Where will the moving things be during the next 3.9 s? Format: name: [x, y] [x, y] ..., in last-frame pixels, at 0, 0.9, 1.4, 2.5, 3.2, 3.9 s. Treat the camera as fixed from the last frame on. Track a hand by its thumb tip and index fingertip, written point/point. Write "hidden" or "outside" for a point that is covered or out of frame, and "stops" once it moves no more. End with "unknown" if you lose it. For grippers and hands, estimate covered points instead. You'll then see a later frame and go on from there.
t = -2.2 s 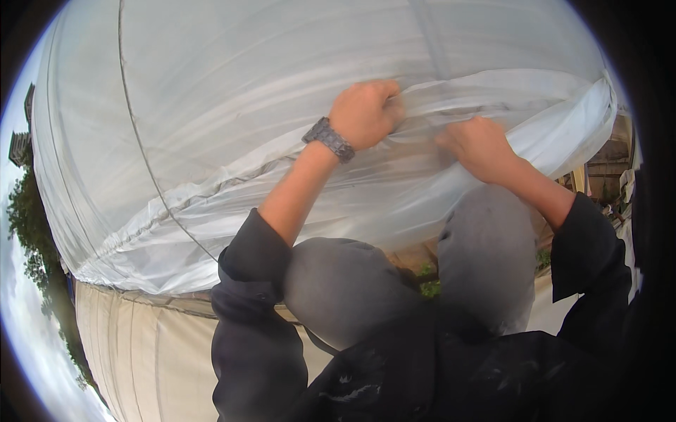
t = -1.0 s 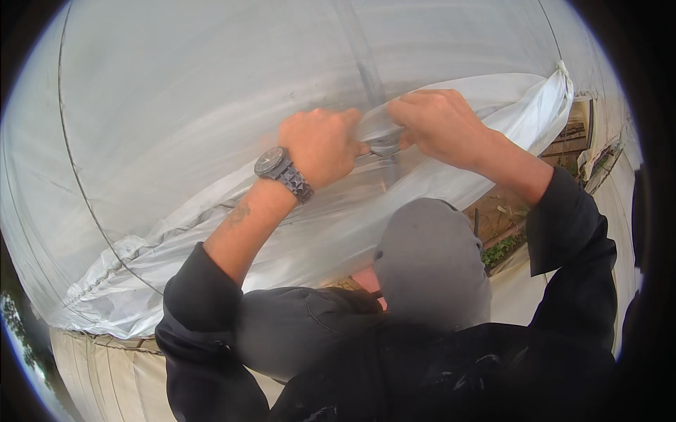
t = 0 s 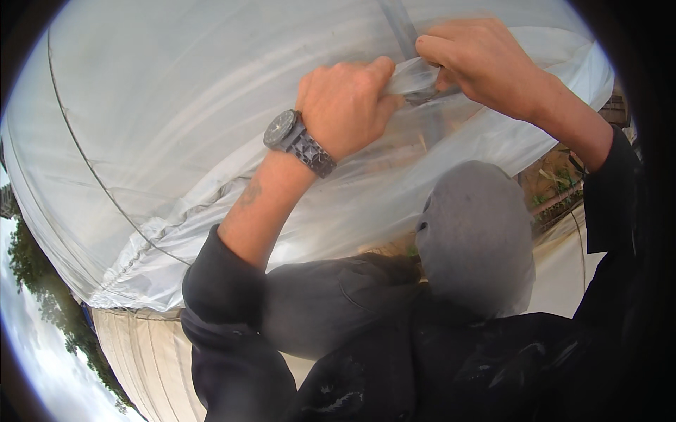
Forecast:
translucent white plastic sheet: [431, 132] [446, 124] [442, 122] [451, 118] [466, 119] [468, 128]
zigzag spring wire: [420, 100] [453, 68] [446, 66] [463, 70] [486, 81] [484, 92]
left hand: [399, 101]/[376, 83] [427, 70]/[400, 69] [413, 61]/[390, 62] [454, 69]/[442, 50] [467, 75]/[466, 64] [462, 78]/[471, 80]
right hand: [445, 64]/[452, 55] [477, 73]/[479, 79] [471, 71]/[475, 79] [472, 73]/[479, 89] [496, 102]/[505, 79] [484, 113]/[489, 102]

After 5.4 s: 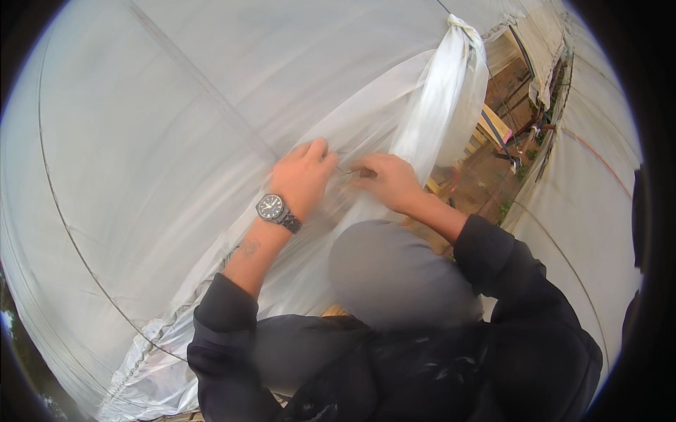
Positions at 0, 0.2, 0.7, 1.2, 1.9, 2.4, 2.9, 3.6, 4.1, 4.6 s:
translucent white plastic sheet: [343, 195] [344, 194] [340, 200] [368, 208] [332, 205] [334, 204] [332, 202] [331, 210] [344, 203] [338, 209]
zigzag spring wire: [346, 172] [344, 171] [338, 166] [329, 168] [317, 172] [312, 174] [289, 158] [313, 181] stops
left hand: [331, 169]/[327, 164] [334, 166]/[330, 163] [329, 162]/[327, 158] [363, 183]/[359, 180] [293, 166]/[289, 156] [294, 166]/[287, 163] [295, 168]/[290, 156] [283, 183]/[278, 165] [286, 180]/[283, 175] [282, 183]/[279, 185]
right hand: [359, 181]/[360, 171] [352, 181]/[361, 172] [362, 171]/[356, 151] [373, 155]/[359, 140] [351, 169]/[346, 154] [342, 166]/[336, 157] [306, 135]/[302, 131] [353, 173]/[351, 164] [376, 200]/[370, 177] [379, 201]/[383, 197]

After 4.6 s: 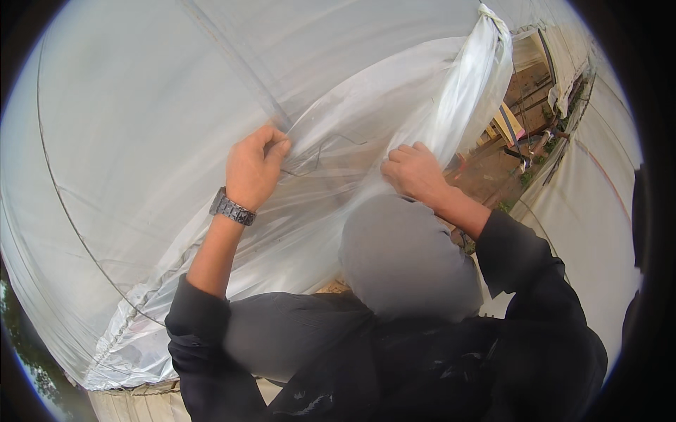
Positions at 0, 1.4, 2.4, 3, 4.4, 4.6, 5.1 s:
translucent white plastic sheet: [343, 179] [365, 150] [387, 122] [375, 133] [374, 127] [391, 116] [385, 120]
left hand: [286, 145]/[282, 147] [275, 163]/[271, 165] [272, 167]/[267, 169] [279, 166]/[273, 166] [279, 157]/[272, 158] stops
right hand: [386, 177]/[391, 173] [496, 58]/[493, 57] outside outside outside unknown

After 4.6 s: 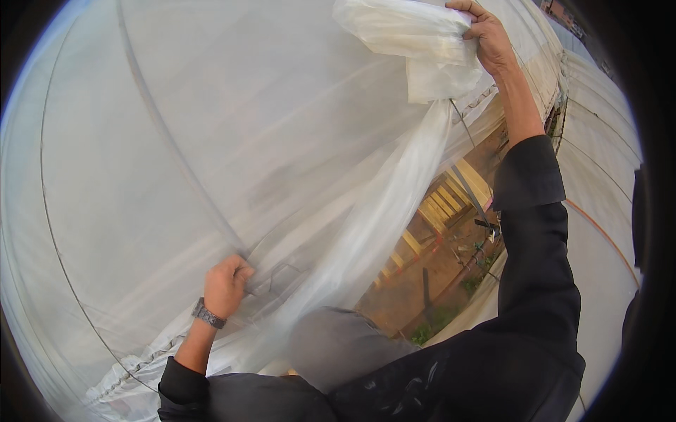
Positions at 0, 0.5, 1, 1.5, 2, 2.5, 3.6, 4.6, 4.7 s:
translucent white plastic sheet: [333, 243] [334, 237] [329, 235] [328, 251] [329, 253] [333, 247] [380, 226] [413, 236] [414, 236]
left hand: [248, 270]/[243, 272] [246, 270]/[241, 273] [248, 273]/[244, 273] [252, 262]/[246, 268] [251, 258]/[245, 265] [260, 255]/[251, 251] [369, 137]/[362, 139] [398, 142]/[389, 150] [397, 142]/[389, 150]
right hand: [469, 39]/[449, 11] [484, 86]/[494, 61] [520, 58]/[521, 77] [430, 159]/[415, 134] [425, 209]/[414, 206] [444, 174]/[434, 170] [478, 179]/[483, 168] [498, 160]/[496, 153] [493, 153]/[490, 146]

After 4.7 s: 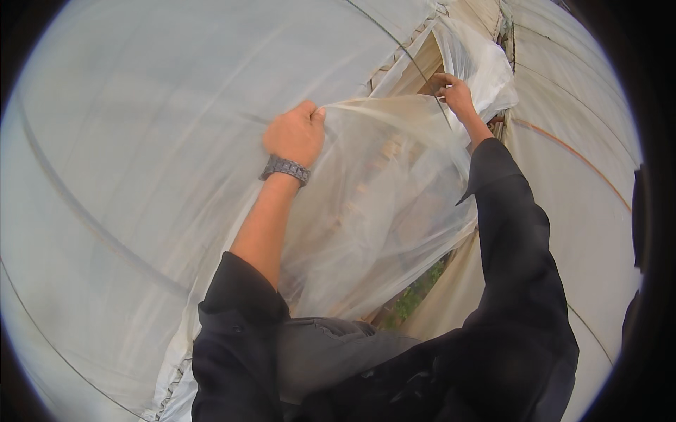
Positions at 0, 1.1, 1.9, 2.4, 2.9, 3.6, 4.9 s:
translucent white plastic sheet: [372, 206] [371, 188] [363, 187] [335, 209] [310, 240] [265, 297] [272, 299]
left hand: [321, 111]/[314, 122] [315, 112]/[308, 122] [318, 120]/[304, 119] [236, 215]/[231, 218] [175, 297]/[177, 290] [208, 324]/[200, 308] [229, 291]/[223, 265]
right hand: [443, 92]/[438, 85] [432, 9]/[429, 4] [394, 30]/[394, 18] [385, 38]/[385, 34] unknown

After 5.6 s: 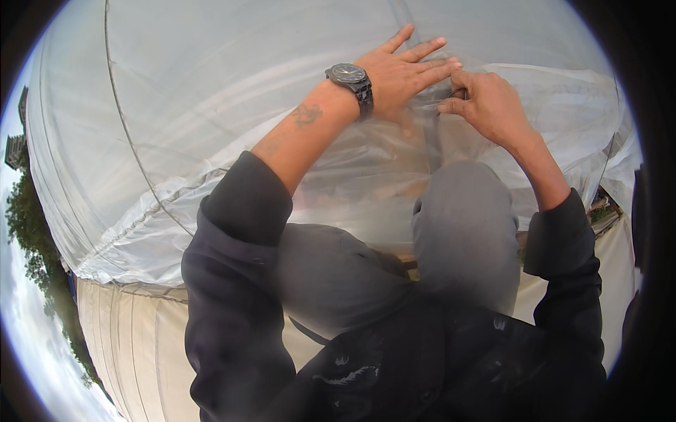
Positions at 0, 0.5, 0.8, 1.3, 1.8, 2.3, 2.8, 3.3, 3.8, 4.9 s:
translucent white plastic sheet: [459, 137] [463, 133] [464, 134] [464, 138] [460, 132] [465, 135] [467, 132] [472, 134] stops
zigzag spring wire: [441, 99] [433, 100] [436, 99] [443, 87] [452, 82] [466, 87] [477, 97] [483, 98] [492, 92] [492, 92]
left hand: [411, 125]/[460, 68] [416, 106]/[440, 77] [424, 106]/[450, 67] [431, 112]/[452, 57] [435, 101]/[454, 46] [463, 74]/[472, 37] [476, 73]/[476, 39] [480, 82]/[476, 60] [475, 98]/[475, 75] [470, 91]/[473, 86]
right hand: [447, 103]/[461, 95] [447, 77]/[450, 71] [447, 81]/[448, 70] [445, 86]/[458, 81] [471, 81]/[479, 105] [470, 85]/[470, 108] [490, 124]/[499, 110] [488, 104]/[499, 95] [488, 101]/[499, 95] [496, 77]/[483, 76]

